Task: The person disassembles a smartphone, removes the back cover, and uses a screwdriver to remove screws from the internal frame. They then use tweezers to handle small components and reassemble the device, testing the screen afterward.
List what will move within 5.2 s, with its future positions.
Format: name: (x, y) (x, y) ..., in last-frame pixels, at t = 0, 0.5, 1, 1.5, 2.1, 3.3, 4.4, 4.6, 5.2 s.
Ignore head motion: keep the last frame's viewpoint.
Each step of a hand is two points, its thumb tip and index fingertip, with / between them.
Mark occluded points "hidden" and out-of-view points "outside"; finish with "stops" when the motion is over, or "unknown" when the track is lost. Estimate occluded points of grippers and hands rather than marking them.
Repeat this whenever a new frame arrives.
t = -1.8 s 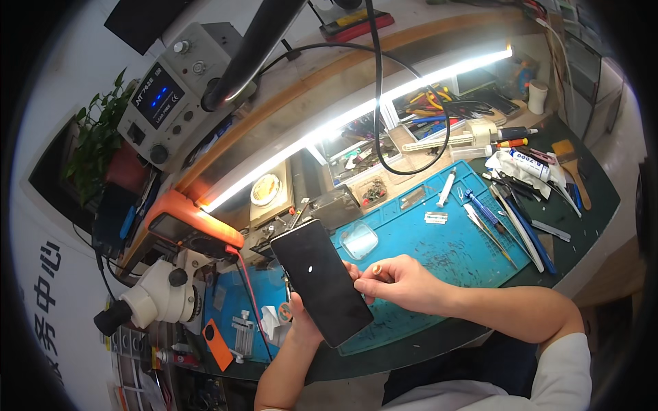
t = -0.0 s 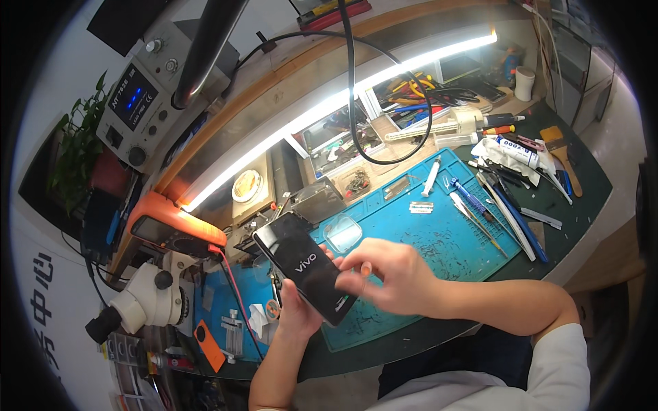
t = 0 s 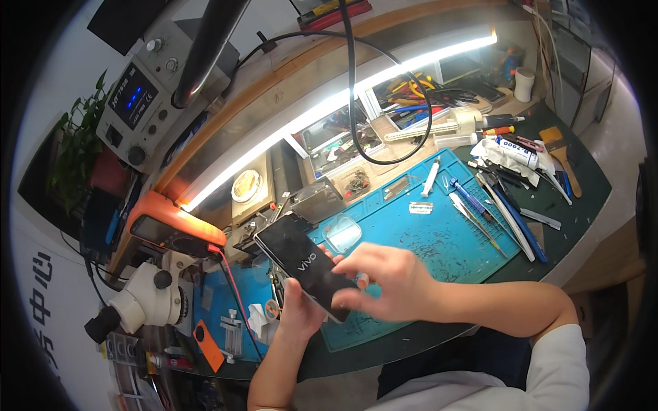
black smartphone with open back: (307, 265) (375, 247) (400, 281) (394, 282) stops
copper-colored precision screwdriver: (365, 281) (437, 205) (442, 234) (376, 208) (373, 211) (358, 247) (373, 283) (373, 287) (363, 295)
left hand: (285, 279)/(320, 247) (309, 259)/(306, 249) (284, 250)/(305, 243) (299, 247)/(303, 251) (337, 258)/(334, 250) (354, 269)/(346, 267) (379, 309)/(373, 301) (379, 312)/(374, 303) (375, 312)/(370, 308)
right hand: (336, 290)/(334, 268) (412, 229)/(395, 222) (421, 240)/(415, 237) (365, 210)/(366, 178) (365, 214)/(362, 180) (360, 250)/(338, 217) (374, 289)/(348, 257) (374, 291)/(349, 259) (374, 305)/(345, 283)

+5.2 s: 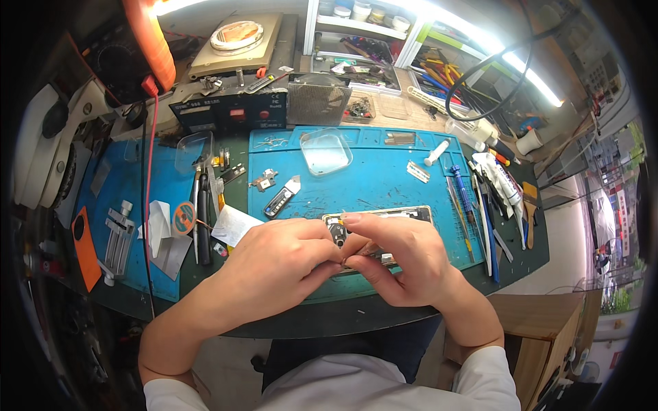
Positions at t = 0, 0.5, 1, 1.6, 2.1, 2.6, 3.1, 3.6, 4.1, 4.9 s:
copper-colored precision screwdriver: (350, 245) hidden hidden (344, 249) (344, 247) (398, 161) (366, 154) (363, 177) (371, 158) (370, 163)
left hand: (335, 269)/(330, 262) (328, 272)/(329, 260) (305, 231)/(306, 224) (303, 221)/(303, 215) (299, 220)/(302, 214) (296, 201)/(294, 196) (284, 183)/(285, 176) (317, 204)/(316, 191) (312, 200)/(315, 194) (313, 190)/(313, 179)
right hand: (349, 261)/(340, 219) (348, 270)/(328, 241) (345, 279)/(330, 232) (349, 272)/(329, 228) (351, 266)/(326, 223) (400, 163)/(410, 144) (373, 155)/(378, 133) (366, 174)/(375, 147) (374, 158)/(383, 135) (374, 163)/(384, 134)

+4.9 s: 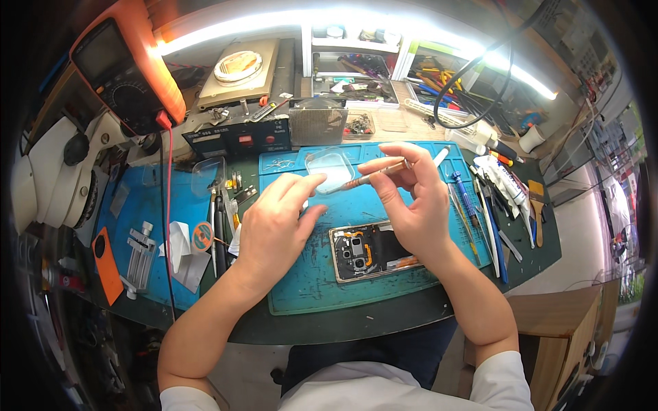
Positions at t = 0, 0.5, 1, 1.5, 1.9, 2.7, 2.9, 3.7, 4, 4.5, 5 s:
copper-colored precision screwdriver: (369, 178) (368, 194) (375, 212) (380, 215) (376, 216) (392, 203) (395, 195) (379, 216) stops
left hand: (320, 206)/(319, 196) (324, 217)/(319, 210) (339, 239)/(346, 227) (330, 243)/(356, 229) (337, 245)/(358, 227) (342, 225)/(341, 220) (339, 223)/(341, 222) (337, 238)/(354, 232) (338, 240)/(357, 230) (305, 213)/(304, 205) (317, 217)/(312, 212)
right hand: (373, 177)/(380, 149) (364, 198)/(367, 159) (371, 211)/(365, 163) (377, 213)/(364, 171) (372, 216)/(359, 179) (391, 202)/(398, 158) (395, 194)/(405, 149) (373, 213)/(364, 173) (371, 218)/(358, 179) (373, 220)/(362, 170) (367, 226)/(357, 170)

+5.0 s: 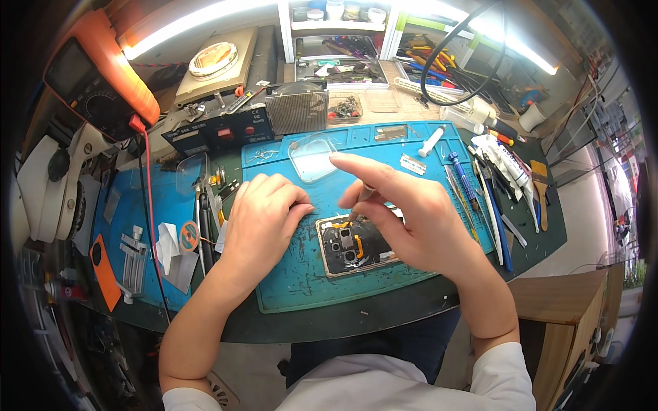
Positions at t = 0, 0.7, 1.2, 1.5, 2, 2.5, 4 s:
copper-colored precision screwdriver: (362, 201) (371, 189) (376, 182) (360, 196) (345, 210) (357, 197) (378, 167)
left hand: (304, 208)/(298, 203) (324, 224)/(330, 201) (322, 217)/(323, 193) (322, 223)/(332, 199) (323, 227)/(333, 208) (299, 206)/(298, 198) (323, 213)/(327, 191)
right hand: (353, 216)/(337, 156) (366, 190)/(377, 121) (377, 179)/(384, 135) (355, 197)/(349, 156) (353, 211)/(329, 183) (346, 202)/(331, 148) (364, 173)/(374, 111)

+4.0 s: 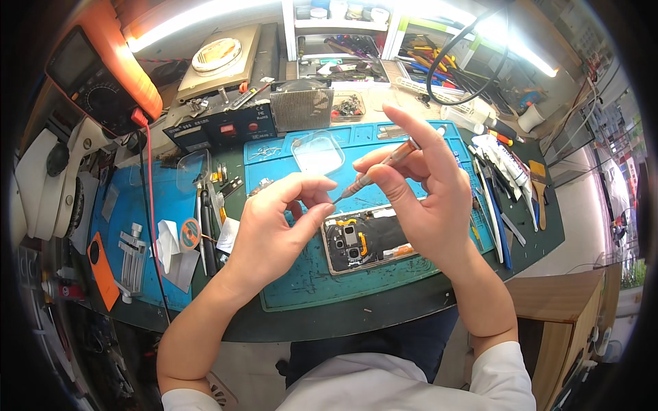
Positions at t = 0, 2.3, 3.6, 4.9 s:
copper-colored precision screwdriver: (386, 164) (362, 191) (359, 176) (358, 211)
left hand: (327, 211)/(331, 188) (297, 204)/(298, 187) (313, 205)/(308, 198) (322, 241)/(341, 228)
right hand: (371, 170)/(381, 108) (353, 199)/(350, 139) (357, 175)/(364, 131) (349, 215)/(336, 165)

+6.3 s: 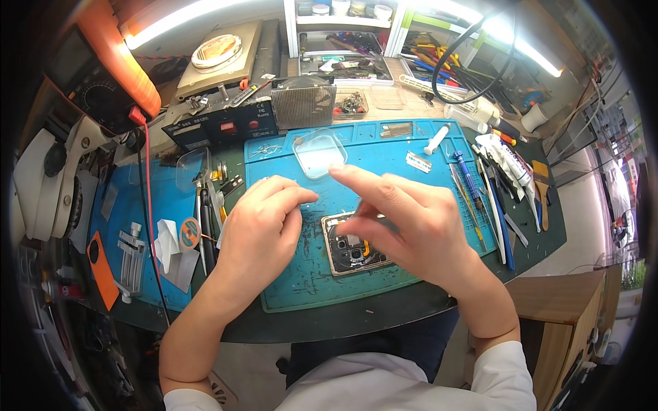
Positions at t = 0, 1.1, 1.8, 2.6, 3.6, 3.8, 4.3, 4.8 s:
copper-colored precision screwdriver: (362, 214) (385, 141) (399, 139) (413, 138) (441, 145) (433, 148) stops
small clear box full of screws: (351, 104) (351, 104) (352, 105) (380, 166) stops
left hand: (292, 206)/(308, 195) (280, 189)/(289, 169) (263, 177)/(265, 156) (243, 171)/(244, 152) (309, 200)/(309, 192) (338, 176)/(345, 165) (356, 171)/(362, 161) (352, 174)/(359, 164)
right hand: (357, 220)/(331, 169) (388, 142)/(393, 120) (355, 119)/(355, 85) (406, 142)/(397, 113) (435, 145)/(447, 107) (427, 150)/(436, 112) (431, 146)/(438, 118) (430, 145)/(438, 117)

